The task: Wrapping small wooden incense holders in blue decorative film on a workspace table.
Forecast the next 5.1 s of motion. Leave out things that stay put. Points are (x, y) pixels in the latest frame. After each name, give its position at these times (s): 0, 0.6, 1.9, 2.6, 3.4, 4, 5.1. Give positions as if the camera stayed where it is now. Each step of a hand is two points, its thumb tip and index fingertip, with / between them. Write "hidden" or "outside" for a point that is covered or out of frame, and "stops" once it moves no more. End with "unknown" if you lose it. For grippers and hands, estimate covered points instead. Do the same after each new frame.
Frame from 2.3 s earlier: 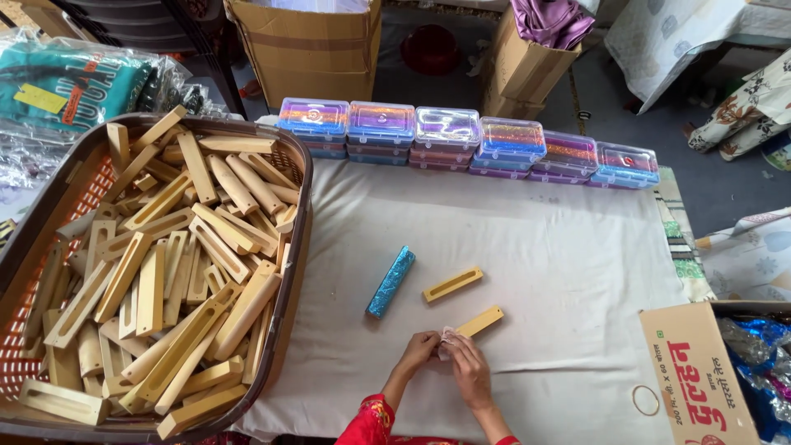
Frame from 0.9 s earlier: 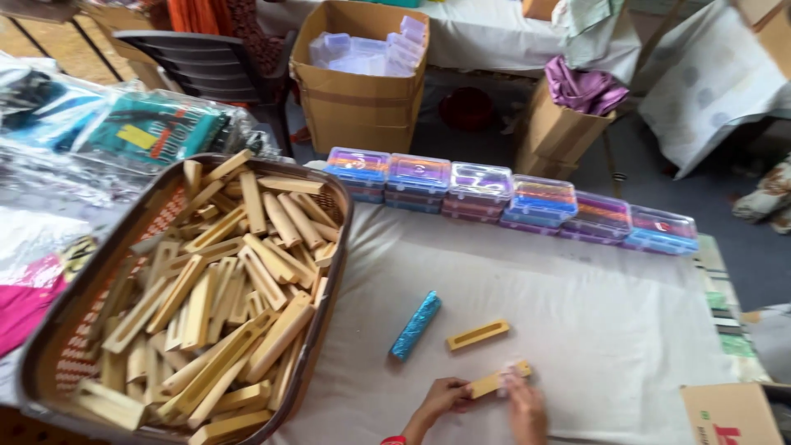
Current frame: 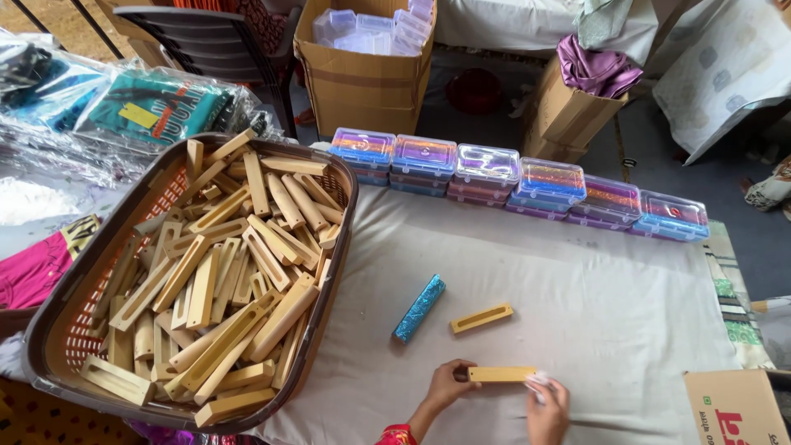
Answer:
small pale pink cloth: (539, 382) (531, 371) (526, 362) (530, 363) (510, 364) (521, 359) (538, 352)
left hand: (479, 386)/(475, 368) (477, 383)/(477, 367) (477, 383)/(478, 363) (480, 379)/(480, 360) (473, 381)/(475, 364) (474, 376)/(477, 358) (473, 360)/(475, 362)
right hand: (530, 388)/(532, 380) (523, 383)/(527, 374) (526, 373)/(528, 361) (527, 374)/(531, 361) (514, 380)/(505, 361) (521, 375)/(513, 357) (533, 372)/(527, 351)

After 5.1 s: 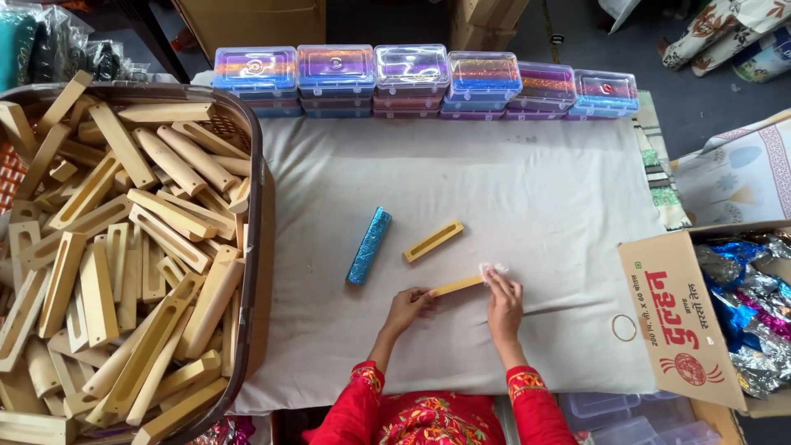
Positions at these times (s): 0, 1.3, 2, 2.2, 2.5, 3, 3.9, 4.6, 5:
small pale pink cloth: (493, 272) (448, 287) (458, 292) (474, 280) (446, 300) (432, 297) (478, 273) (435, 305) (480, 288)
right hand: (491, 291)/(483, 273) (456, 301)/(447, 286) (459, 307)/(452, 295) (477, 292)/(470, 281) (453, 308)/(446, 295) (443, 313)/(429, 294) (484, 285)/(478, 271) (435, 307)/(441, 297) (475, 286)/(481, 277)

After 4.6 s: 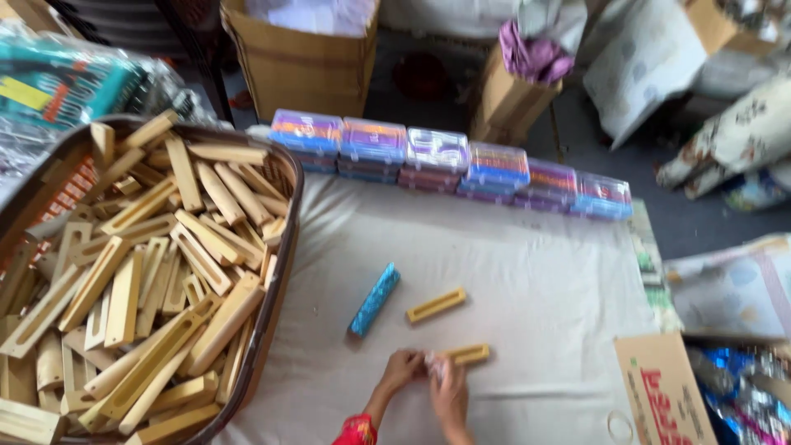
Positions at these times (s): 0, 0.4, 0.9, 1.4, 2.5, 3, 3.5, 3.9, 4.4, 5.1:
small pale pink cloth: (435, 363) (479, 355) (454, 345) (445, 347) (440, 352) (476, 344) (484, 347) (441, 347) (461, 349) (445, 355)
left hand: (423, 352)/(427, 361) (427, 354)/(429, 363) (428, 361)/(428, 344) (434, 360)/(427, 346) (429, 361)/(427, 352) (435, 361)/(436, 347) stops
right hand: (434, 366)/(441, 356) (476, 351)/(481, 344) (459, 362)/(448, 344) (446, 366)/(438, 346) (447, 373)/(437, 354) (475, 354)/(474, 337) (483, 351)/(484, 340) (443, 352)/(447, 342) (459, 351)/(466, 341) (441, 353)/(444, 344)

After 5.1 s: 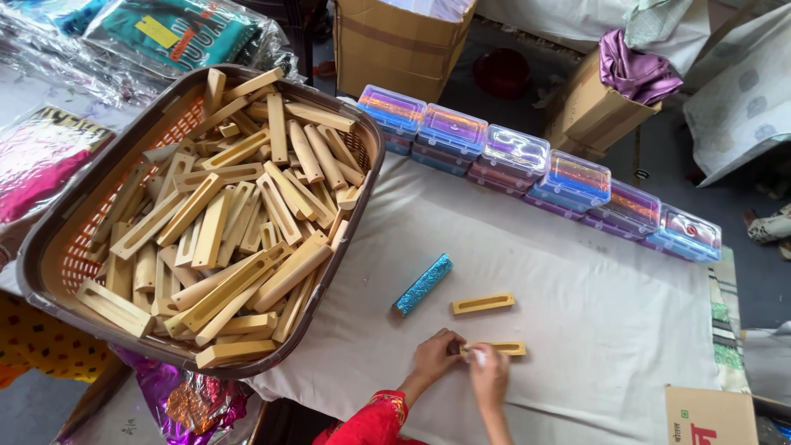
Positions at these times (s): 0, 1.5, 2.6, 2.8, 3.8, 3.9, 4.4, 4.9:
slotted wooden incense holder: (494, 350) (499, 345) (491, 351) (487, 355) (480, 356) (480, 356) (489, 359) (477, 357)
slotted wooden incense holder: (482, 303) (482, 303) (482, 303) (489, 303) (483, 349) (482, 349) (492, 352) (482, 346)
small pale pink cloth: (476, 355) (472, 354) (288, 318) stops
left hand: (463, 358)/(462, 343) (449, 364)/(468, 352) (461, 347)/(463, 338) (465, 315)/(477, 301) (464, 357)/(472, 342) (463, 355)/(471, 341) (460, 354)/(474, 337) (456, 343)/(467, 326)
right hand: (470, 353)/(476, 346) (471, 362)/(468, 356) (484, 363)/(492, 345) (483, 364)/(492, 347) (490, 361)/(489, 340) (491, 363)/(489, 339) (505, 368)/(503, 345) (494, 361)/(498, 343)

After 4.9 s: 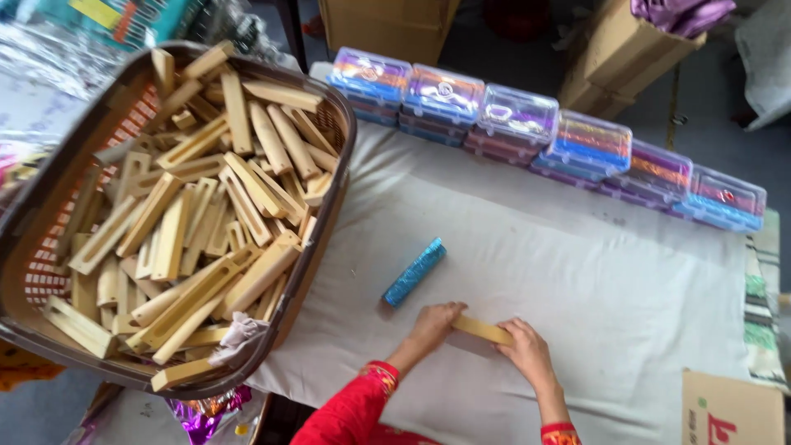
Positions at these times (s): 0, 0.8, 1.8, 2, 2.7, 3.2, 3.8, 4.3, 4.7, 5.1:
slotted wooden incense holder: (478, 340) (481, 338) (504, 327) (507, 329) (502, 331) (486, 330) (487, 331) (494, 344) (495, 342) (488, 328)
slotted wooden incense holder: (482, 330) (485, 325) (505, 317) (508, 321) (506, 326) (490, 328) (491, 326) (489, 333) (493, 330) (487, 314)
small pale pink cloth: (240, 335) (240, 335) (240, 335) (240, 335) (279, 325) (272, 326) (251, 344) stops
left hand: (455, 326)/(467, 310) (452, 319)/(465, 284) (425, 357)/(425, 329) (362, 394)/(355, 383) (269, 339)/(277, 334) (252, 338)/(257, 338) (350, 385)/(360, 369) (486, 337)/(512, 312) (478, 325)/(499, 301) (470, 315)/(490, 298)
right hand: (495, 345)/(499, 326) (503, 348)/(512, 332) (518, 344)/(550, 307) (513, 350)/(553, 311) (509, 352)/(545, 314) (493, 354)/(526, 316) (493, 353)/(525, 315) (490, 358)/(525, 321) stops

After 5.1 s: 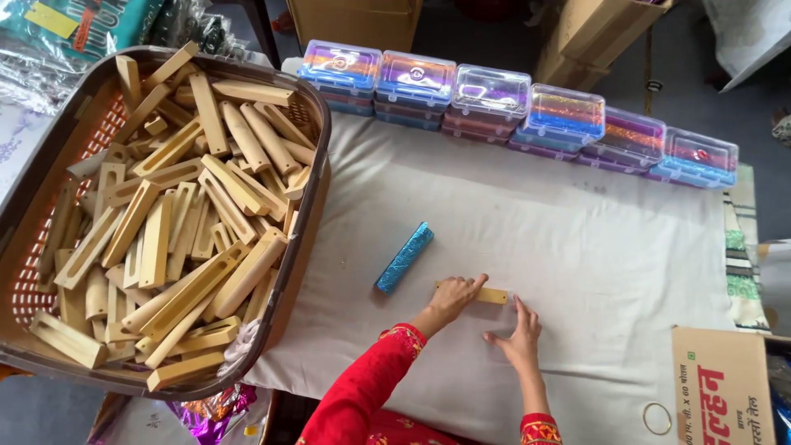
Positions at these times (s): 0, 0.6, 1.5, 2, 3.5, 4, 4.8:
left hand: (461, 296)/(480, 278) (480, 298)/(490, 286) (448, 295)/(454, 291) (451, 299)/(460, 292) (440, 300)/(455, 285) (434, 297)/(445, 291) (433, 292)/(441, 286)
right hand: (481, 336)/(517, 295) (474, 331)/(520, 288) (487, 323)/(491, 307) (489, 320)/(494, 303) (492, 322)/(494, 303) (494, 324)/(500, 302) (496, 323)/(500, 309)

